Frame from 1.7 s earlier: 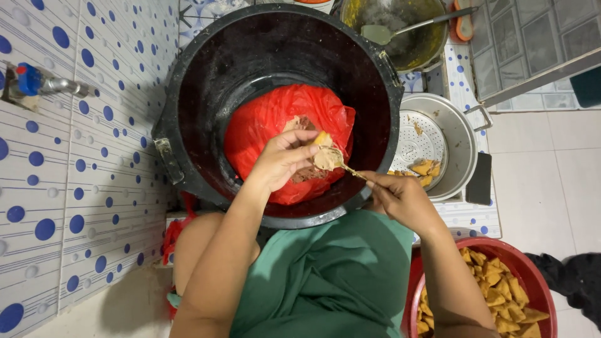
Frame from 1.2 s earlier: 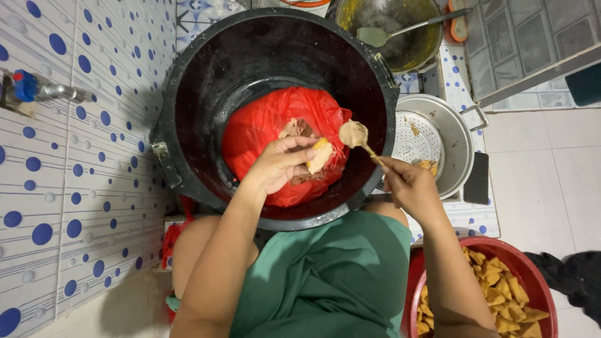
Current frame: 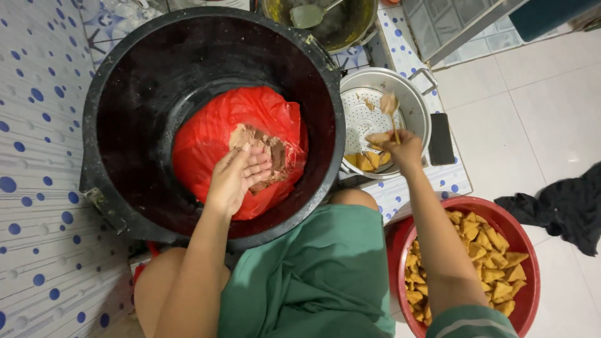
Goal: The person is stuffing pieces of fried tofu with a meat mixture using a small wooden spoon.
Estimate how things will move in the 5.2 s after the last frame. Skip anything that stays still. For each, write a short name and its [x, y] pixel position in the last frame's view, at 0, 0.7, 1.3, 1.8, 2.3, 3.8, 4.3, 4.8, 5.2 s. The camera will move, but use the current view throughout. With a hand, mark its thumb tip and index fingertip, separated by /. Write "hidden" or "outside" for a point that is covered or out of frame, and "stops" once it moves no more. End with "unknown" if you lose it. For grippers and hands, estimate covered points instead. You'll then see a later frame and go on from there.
small wooden spoon: [391, 113] [477, 166] [467, 225] [462, 229] [449, 176] [298, 122] [289, 117] [291, 114] hidden
fried tofu triangle: [378, 139] [363, 132] stops
fried tofu triangle: hidden hidden hidden hidden [397, 191] [269, 164] [264, 169] [262, 164] [233, 146]
left hand: [247, 145]/[259, 149] [249, 150]/[259, 150] [260, 161]/[268, 163] [261, 165]/[268, 165] [322, 202]/[321, 188] [268, 172]/[262, 157] [250, 166]/[252, 156] [252, 167]/[254, 158] [231, 151]/[228, 143]
right hand: [379, 144]/[385, 137] [438, 189]/[455, 195] [438, 243]/[446, 244] [439, 246]/[442, 250] [401, 199]/[422, 209] [278, 169]/[298, 167] [275, 168]/[294, 163] [278, 159]/[297, 157] [288, 169]/[286, 170]

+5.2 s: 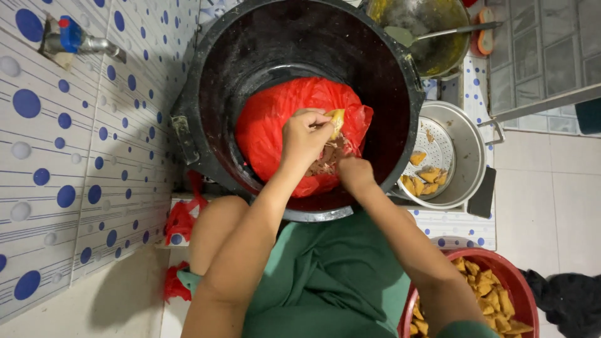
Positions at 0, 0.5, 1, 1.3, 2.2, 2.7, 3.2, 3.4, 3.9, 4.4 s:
small wooden spoon: hidden hidden hidden hidden [363, 130] [352, 143] [364, 147] [387, 138] [370, 149] [377, 159]
fried tofu triangle: [335, 122] [336, 117] [336, 117] [334, 116] [344, 133] [340, 134] [327, 115] [336, 120] [348, 139] [347, 132]
left hand: [332, 126]/[331, 118] [333, 124]/[332, 116] [333, 123]/[332, 115] [331, 122]/[330, 115] [339, 128]/[336, 130] [332, 127]/[332, 129] [317, 113]/[316, 115] [329, 116]/[325, 115] [347, 140]/[343, 134] [343, 133]/[340, 128]
right hand: [347, 165]/[343, 166] [328, 159]/[329, 152] [325, 165]/[322, 158] [331, 168]/[326, 161] [368, 165]/[368, 145] [363, 177]/[361, 158] [377, 182]/[374, 161] [396, 172]/[393, 156] [397, 174]/[387, 162] [400, 189]/[387, 171]

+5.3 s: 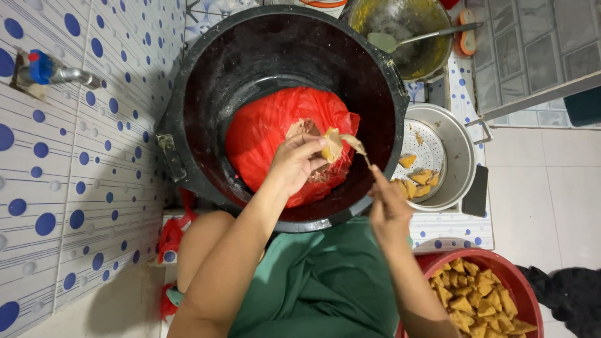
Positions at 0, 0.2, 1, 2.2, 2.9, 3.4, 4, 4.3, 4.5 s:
small wooden spoon: [361, 150] [349, 155] [369, 155] [370, 140] [445, 145] [433, 150] [501, 271] [514, 280] [514, 275]
fried tofu triangle: [332, 146] [330, 146] [317, 131] [345, 174] [426, 169] [410, 173] [405, 171] stops
left hand: [325, 142]/[323, 139] [327, 141]/[323, 140] [308, 127]/[306, 127] [342, 167]/[348, 159] [328, 138]/[325, 140] [327, 139]/[325, 139] [325, 146]/[323, 145] [332, 154]/[331, 152] [331, 157]/[331, 155]
right hand: [379, 190]/[375, 171] [365, 186]/[363, 171] [375, 188]/[374, 171] [356, 189]/[365, 159] [427, 174]/[435, 166] [417, 178]/[430, 168] [468, 284]/[481, 295] [477, 289]/[485, 293] [480, 280]/[492, 294]

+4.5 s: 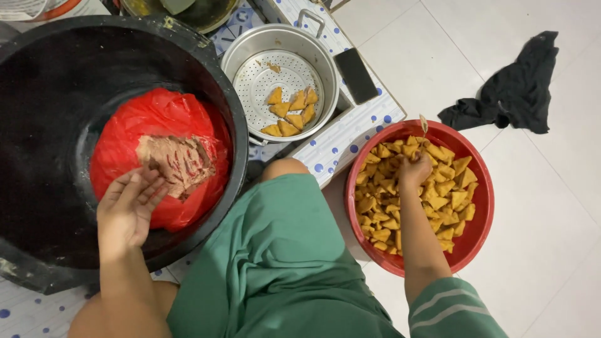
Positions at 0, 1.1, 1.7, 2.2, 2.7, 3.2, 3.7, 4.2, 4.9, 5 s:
small wooden spoon: [424, 132] [231, 146] [207, 127] [195, 124] [190, 130] [186, 126] [134, 134] hidden hidden hidden
fried tofu triangle: hidden [213, 182] [195, 183] [195, 178] [199, 179] [193, 179] [161, 180] [95, 165] [86, 162] [86, 162]
left hand: [139, 176]/[142, 171] [214, 194]/[206, 177] [192, 189]/[186, 177] [203, 195]/[189, 170] [198, 195]/[189, 168] [184, 183]/[187, 174] [155, 182]/[155, 173] [90, 172]/[87, 163] [84, 171]/[79, 161] [84, 170]/[80, 159]
right hand: [404, 155]/[416, 161] [229, 180]/[240, 187] [194, 192]/[224, 181] [203, 182]/[221, 174] [216, 184]/[225, 179] [206, 178]/[219, 177] [170, 175]/[184, 172] [202, 157]/[201, 158] [203, 164]/[201, 156] [198, 169]/[198, 162]

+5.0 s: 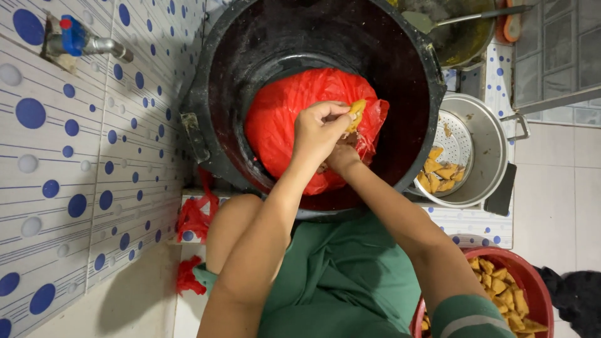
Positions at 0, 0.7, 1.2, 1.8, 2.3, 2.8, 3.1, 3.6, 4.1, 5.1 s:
small wooden spoon: hidden hidden hidden [387, 121] [374, 135] [371, 138] [386, 134] [389, 143] [385, 150] [371, 139]
fried tofu triangle: [356, 115] [356, 114] [353, 109] [345, 113] [354, 121] [347, 115] [343, 101] [367, 120] [369, 127] [353, 127]
left hand: [350, 119]/[351, 109] [349, 117]/[349, 108] [348, 111]/[346, 103] [345, 114]/[343, 107] [352, 117]/[349, 118] [337, 112]/[337, 114] [336, 101]/[332, 102] [368, 125]/[360, 116] [364, 132]/[363, 123] [351, 124]/[344, 126]
right hand: [333, 155]/[334, 149] [329, 158]/[328, 156] [349, 160]/[348, 162] [408, 152]/[403, 144] [389, 170]/[387, 157] [385, 171]/[384, 160] [401, 168]/[399, 154] [420, 167]/[412, 158] [417, 174]/[406, 168] [376, 173]/[380, 157]

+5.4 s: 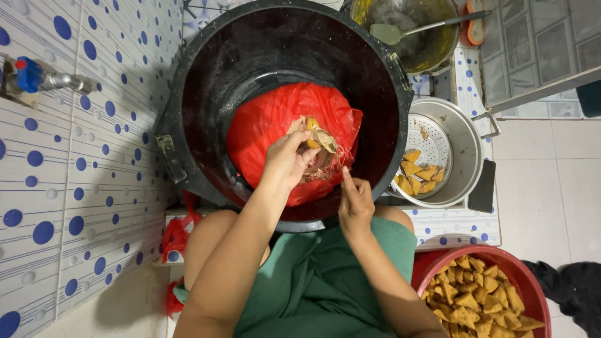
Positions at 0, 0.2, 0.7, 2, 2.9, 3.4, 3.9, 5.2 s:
small wooden spoon: [332, 148] [333, 151] [354, 151] [370, 136] [376, 129] [369, 140] [455, 141] [496, 291]
fried tofu triangle: [313, 133] [312, 133] [303, 122] [337, 143] [350, 161] [370, 176] [442, 157] [471, 179]
left hand: [309, 129]/[305, 134] [310, 130]/[303, 135] [296, 119]/[292, 124] [325, 141]/[325, 134] [338, 156]/[340, 152] [349, 161]/[350, 161] [340, 147]/[338, 141] [340, 169]/[339, 160]
right hand: [347, 184]/[346, 170] [354, 186]/[347, 172] [371, 185]/[366, 170] [392, 167]/[387, 156] [373, 166]/[369, 157] [370, 182]/[371, 171] [436, 159]/[442, 159] [464, 304]/[475, 312]

